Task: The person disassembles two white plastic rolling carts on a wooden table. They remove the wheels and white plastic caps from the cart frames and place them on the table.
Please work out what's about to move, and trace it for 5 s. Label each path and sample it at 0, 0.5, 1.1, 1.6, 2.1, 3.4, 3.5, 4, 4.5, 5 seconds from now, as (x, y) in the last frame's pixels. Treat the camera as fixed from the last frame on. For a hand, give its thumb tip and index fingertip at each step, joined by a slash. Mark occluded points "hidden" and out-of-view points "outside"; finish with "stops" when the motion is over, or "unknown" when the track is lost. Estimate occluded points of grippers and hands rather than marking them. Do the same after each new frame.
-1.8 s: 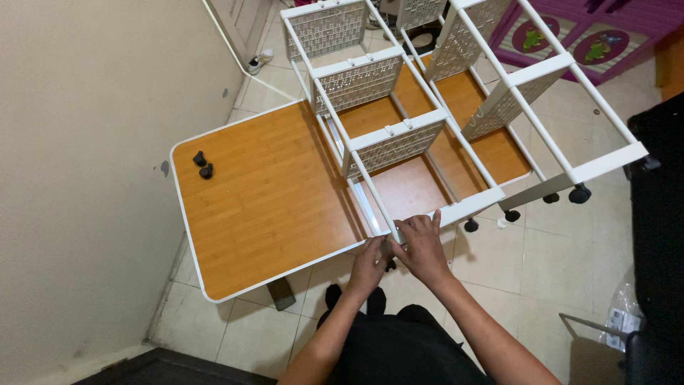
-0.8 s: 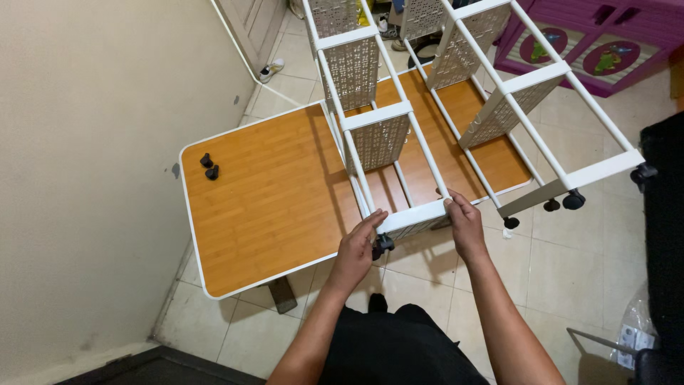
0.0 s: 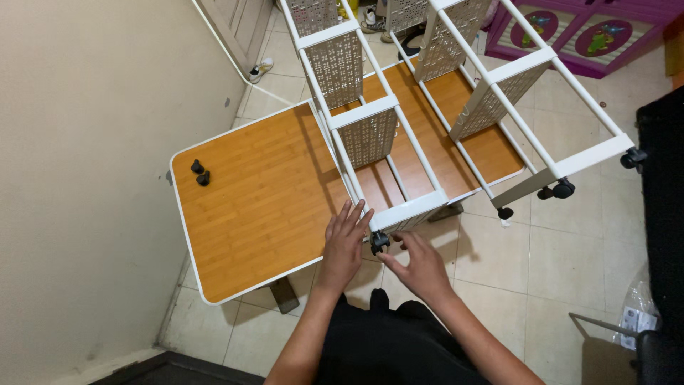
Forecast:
black caster wheel: (379, 242) (384, 237) (385, 232) (382, 234) (383, 234) (388, 235) (394, 238) (344, 247) (246, 253) (202, 229)
left hand: (361, 236)/(372, 211) (372, 228)/(381, 210) (372, 221)/(381, 204) (368, 222)/(378, 204) (368, 223)/(377, 207) (370, 225)/(381, 205) (369, 227)/(381, 202) (335, 264)/(334, 242) (241, 261)/(236, 249) (197, 234)/(192, 227)
right hand: (380, 258)/(394, 236) (370, 237)/(385, 239) (378, 225)/(384, 232) (373, 225)/(380, 232) (374, 226)/(382, 226) (379, 228)/(384, 227) (385, 233)/(387, 229) (343, 247)/(351, 245) (252, 261)/(254, 250) (209, 231)/(210, 224)

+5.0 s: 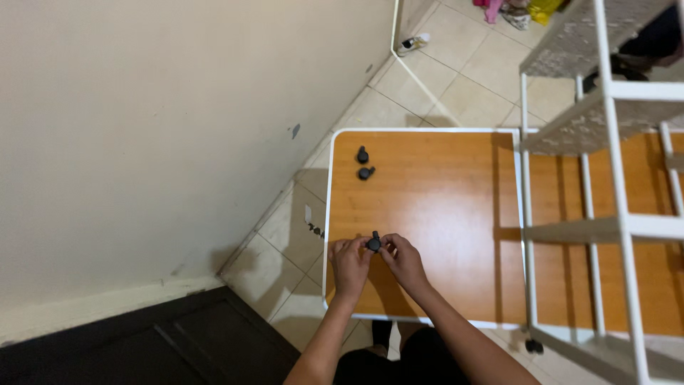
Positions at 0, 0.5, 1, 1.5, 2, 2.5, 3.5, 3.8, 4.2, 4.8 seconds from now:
white three-tier plastic cart: (615, 176) (615, 176) (615, 176) (615, 176) (615, 176) (615, 176) (599, 172) (580, 183) (574, 193) (586, 193)
black caster wheel: (373, 243) (358, 187) (355, 179) (367, 176) stops
black caster wheel: (533, 345) (533, 345) (533, 345) (533, 345) (533, 345) hidden hidden (454, 312) (451, 306) (460, 313)
left hand: (371, 249)/(368, 240) (352, 189)/(352, 181) (347, 183)/(347, 174) (365, 234)/(364, 217) (418, 283)/(426, 269) (494, 335)/(506, 317) (575, 344)/(576, 321) (596, 358)/(603, 336) (625, 369)/(637, 346) (610, 367)/(622, 346)
right hand: (381, 250)/(384, 243) (363, 194)/(367, 187) (357, 185)/(363, 178) (388, 227)/(393, 221) (456, 303)/(461, 298) (549, 356)/(559, 348) (643, 371)/(667, 348) outside (676, 363)/(675, 344) (673, 363)/(674, 342)

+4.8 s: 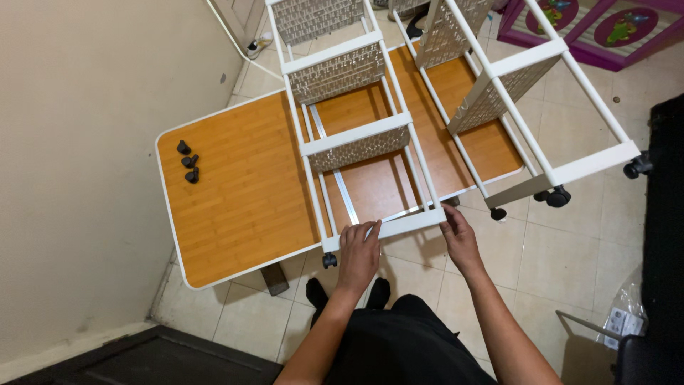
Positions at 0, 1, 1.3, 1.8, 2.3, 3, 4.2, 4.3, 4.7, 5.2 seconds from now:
black caster wheel: (329, 260) (336, 261) (340, 258) (343, 262) (346, 264) (346, 272) (287, 254) (274, 255) (231, 253) (201, 220)
left hand: (378, 243)/(379, 223) (319, 253)/(329, 234) (318, 245)/(336, 233) (310, 245)/(339, 240) (307, 246)/(342, 242) (305, 252)/(343, 241) (276, 262)/(275, 238) (262, 263)/(261, 238) (223, 261)/(222, 242) (191, 226)/(186, 218)
right hand: (441, 221)/(441, 206) (364, 260)/(366, 252) (329, 263)/(343, 251) (327, 254)/(340, 262) (333, 256)/(339, 254) (336, 270)/(342, 260) (289, 265)/(291, 247) (276, 265)/(275, 250) (230, 256)/(226, 246) (207, 222)/(202, 211)

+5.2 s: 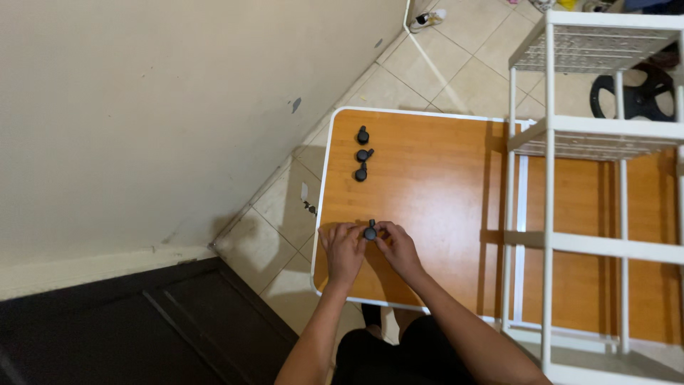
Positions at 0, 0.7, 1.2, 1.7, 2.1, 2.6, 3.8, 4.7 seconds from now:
white three-tier plastic cart: (604, 198) (604, 198) (604, 198) (604, 198) (604, 198) (604, 198) (595, 197) (576, 182)
black caster wheel: (370, 232) (364, 192) (367, 189) stops
left hand: (365, 240)/(364, 228) (358, 198)/(360, 191) (361, 195)/(361, 188) (360, 220)/(351, 203) (382, 269)/(378, 251) (447, 312)/(456, 287) (532, 351)/(527, 325) outside/(606, 377)
right hand: (377, 240)/(378, 226) (369, 200)/(372, 190) (371, 197)/(374, 187) (380, 210)/(384, 198) (414, 265)/(416, 254) (526, 340)/(532, 327) (618, 380)/(626, 362) (591, 364)/(601, 344)

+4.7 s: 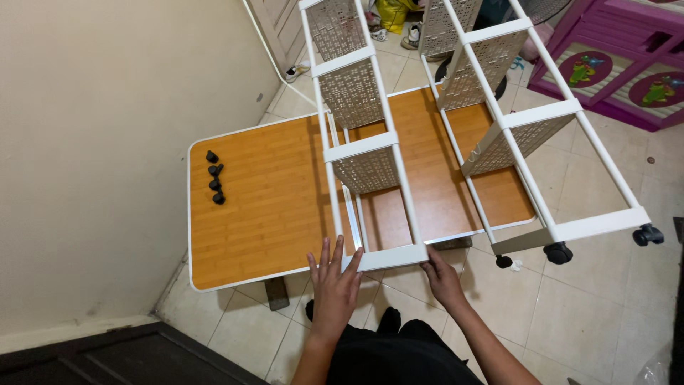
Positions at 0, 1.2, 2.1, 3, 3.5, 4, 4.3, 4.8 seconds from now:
white three-tier plastic cart: (358, 134) (376, 132) (386, 146) (398, 148) (400, 140) (396, 144) (388, 137) (388, 137)
small white plastic hook: hidden hidden (370, 167) (392, 169) (393, 162) (388, 174) (388, 174) (383, 170)
small white plastic hook: hidden hidden (392, 161) (412, 165) (413, 158) (408, 169) (408, 169) (401, 169)
left hand: (362, 273)/(362, 247) (373, 272)/(365, 255) (407, 276)/(401, 256) (419, 273)/(422, 259) (394, 243)/(395, 230) (391, 192)/(385, 176) (390, 187)/(383, 168) (388, 180)/(384, 169)
right hand: (424, 263)/(425, 244) (377, 283)/(378, 244) (466, 263)/(466, 248) (489, 258)/(487, 243) (466, 229)/(467, 214) (424, 186)/(426, 174) (407, 181)/(406, 164) (405, 177)/(401, 164)

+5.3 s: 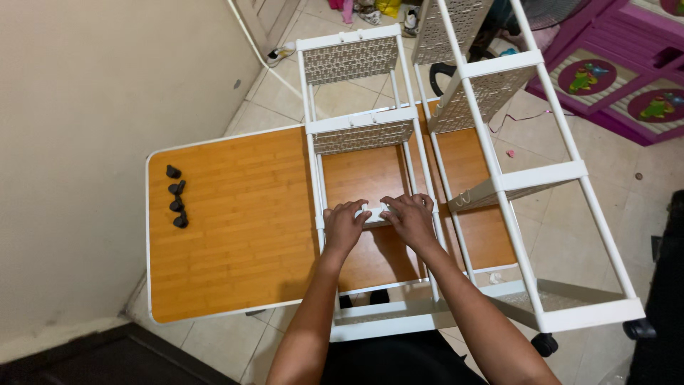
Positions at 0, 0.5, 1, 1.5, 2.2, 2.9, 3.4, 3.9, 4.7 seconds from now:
small white plastic hook: (366, 209) (364, 204) (339, 219) (246, 252) (191, 255) (190, 242) stops
small white plastic hook: (384, 207) (382, 204) (353, 215) (261, 240) (207, 252) (197, 240) stops
left hand: (371, 213)/(366, 203) (372, 213)/(366, 198) (345, 229)/(337, 208) (260, 260)/(251, 242) (206, 266)/(200, 250) (202, 252)/(199, 238) (203, 251)/(199, 234) (203, 252)/(190, 234) (270, 252)/(271, 233)
right hand: (382, 213)/(383, 201) (380, 213)/(381, 197) (356, 226)/(354, 205) (268, 252)/(267, 230) (217, 261)/(217, 246) (209, 250)/(207, 235) (206, 251)/(207, 233) (213, 257)/(217, 229) (294, 269)/(301, 249)

